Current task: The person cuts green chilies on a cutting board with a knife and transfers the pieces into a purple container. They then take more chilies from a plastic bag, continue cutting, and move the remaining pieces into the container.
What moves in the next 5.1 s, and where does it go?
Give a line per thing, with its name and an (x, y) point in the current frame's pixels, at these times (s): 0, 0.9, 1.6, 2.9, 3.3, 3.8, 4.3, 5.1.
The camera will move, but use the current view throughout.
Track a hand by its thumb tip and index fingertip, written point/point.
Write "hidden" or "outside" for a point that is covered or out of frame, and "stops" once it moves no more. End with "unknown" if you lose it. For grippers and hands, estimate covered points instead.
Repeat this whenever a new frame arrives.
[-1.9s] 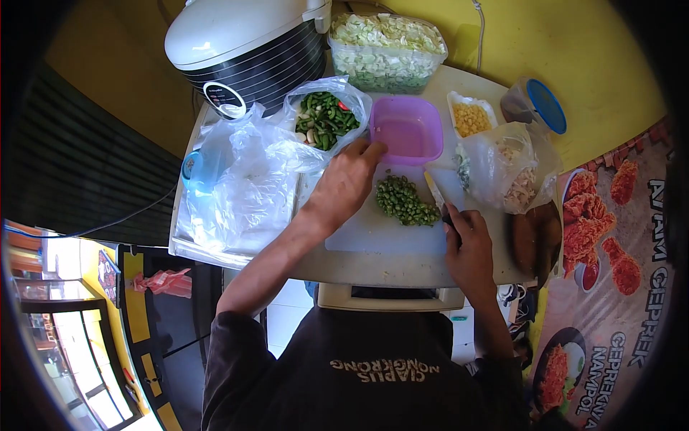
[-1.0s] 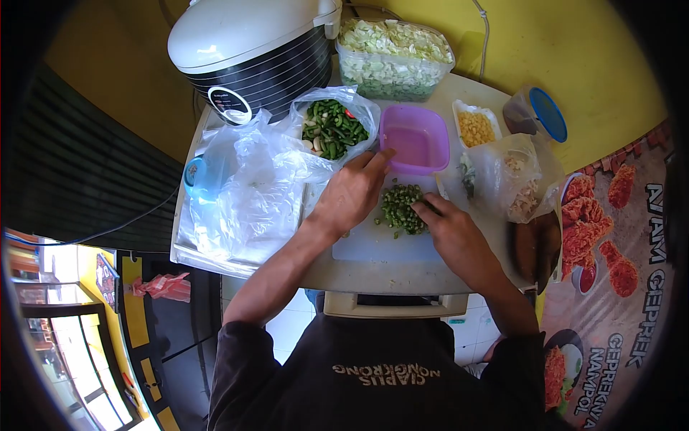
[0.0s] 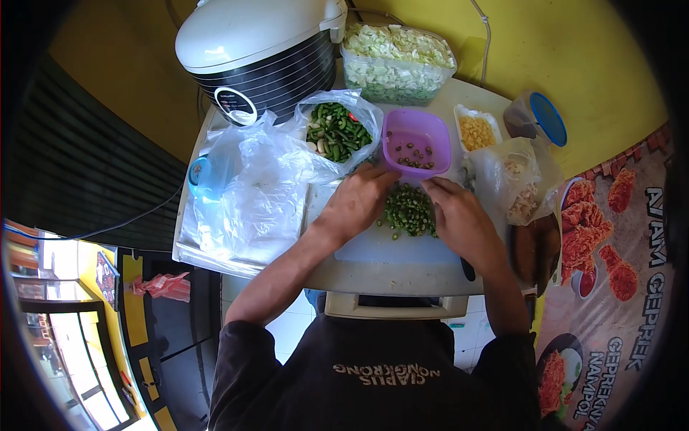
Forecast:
chopped green chili pieces: (408, 210) (401, 213) (407, 212) (411, 216) (402, 215) (401, 214) (399, 219) (417, 154)
left hand: (387, 189)/(399, 174) (390, 172)/(396, 159) (384, 168)/(380, 160) (390, 185)/(391, 178) (392, 194)/(399, 184) (385, 186)/(392, 175) stops
right hand: (439, 207)/(425, 181) (423, 224)/(404, 199) (425, 205)/(411, 187) (454, 222)/(447, 201) (425, 256)/(423, 205) (420, 239)/(391, 208) (418, 231)/(407, 211) (424, 154)/(417, 141)

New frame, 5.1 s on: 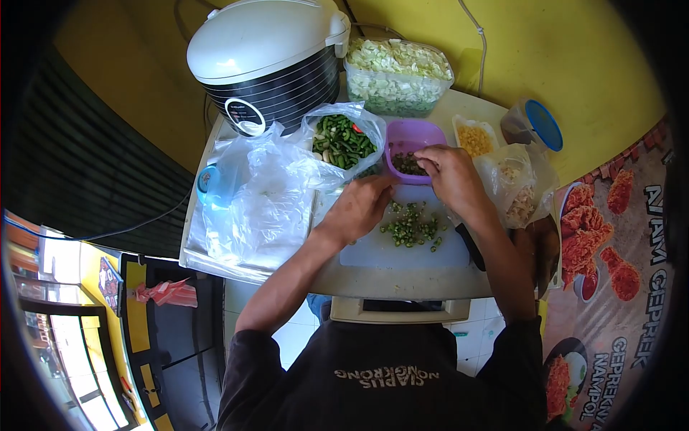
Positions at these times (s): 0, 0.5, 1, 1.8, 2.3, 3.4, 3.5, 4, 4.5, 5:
chopped green chili pieces: (418, 163) (412, 223) (412, 223) (404, 219) stops
left hand: (391, 194)/(397, 182) (395, 199)/(395, 185) (387, 237)/(392, 192) (382, 237)/(391, 190) (390, 229)/(393, 188) (388, 235)/(393, 193) (386, 238)/(393, 196) (395, 229)/(406, 199) (388, 202)/(391, 187) (391, 207)/(391, 190)
right hand: (424, 163)/(417, 150) (445, 268)/(441, 260) (451, 249)/(446, 223) (414, 247)/(395, 217) (416, 239)/(407, 218) (436, 175)/(415, 157) (443, 184)/(429, 159) (421, 251)/(420, 208) (412, 248)/(397, 224) (416, 236)/(405, 220)

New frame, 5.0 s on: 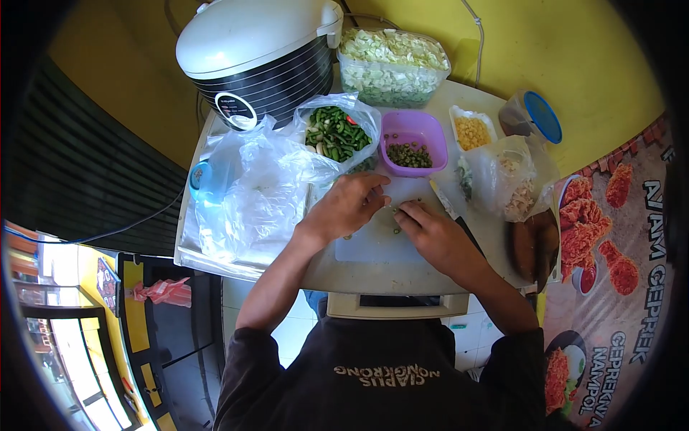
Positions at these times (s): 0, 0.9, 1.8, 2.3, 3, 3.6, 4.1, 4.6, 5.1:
chopped green chili pieces: (403, 217) (409, 220) (404, 221) (407, 217) (412, 154) stops
left hand: (387, 200)/(387, 183) (386, 228)/(393, 195) (383, 192)/(387, 180) (386, 193)/(389, 183) (384, 194)/(388, 180) (385, 194)/(388, 180) (396, 215)/(402, 209) (384, 183)/(386, 170) (384, 172)/(395, 154)
right hand: (413, 230)/(401, 214) (431, 236)/(423, 225) (416, 245)/(395, 223) (415, 224)/(403, 208) (423, 197)/(407, 178) (420, 219)/(400, 195) (414, 234)/(408, 211) (420, 248)/(401, 224) (428, 194)/(421, 183)

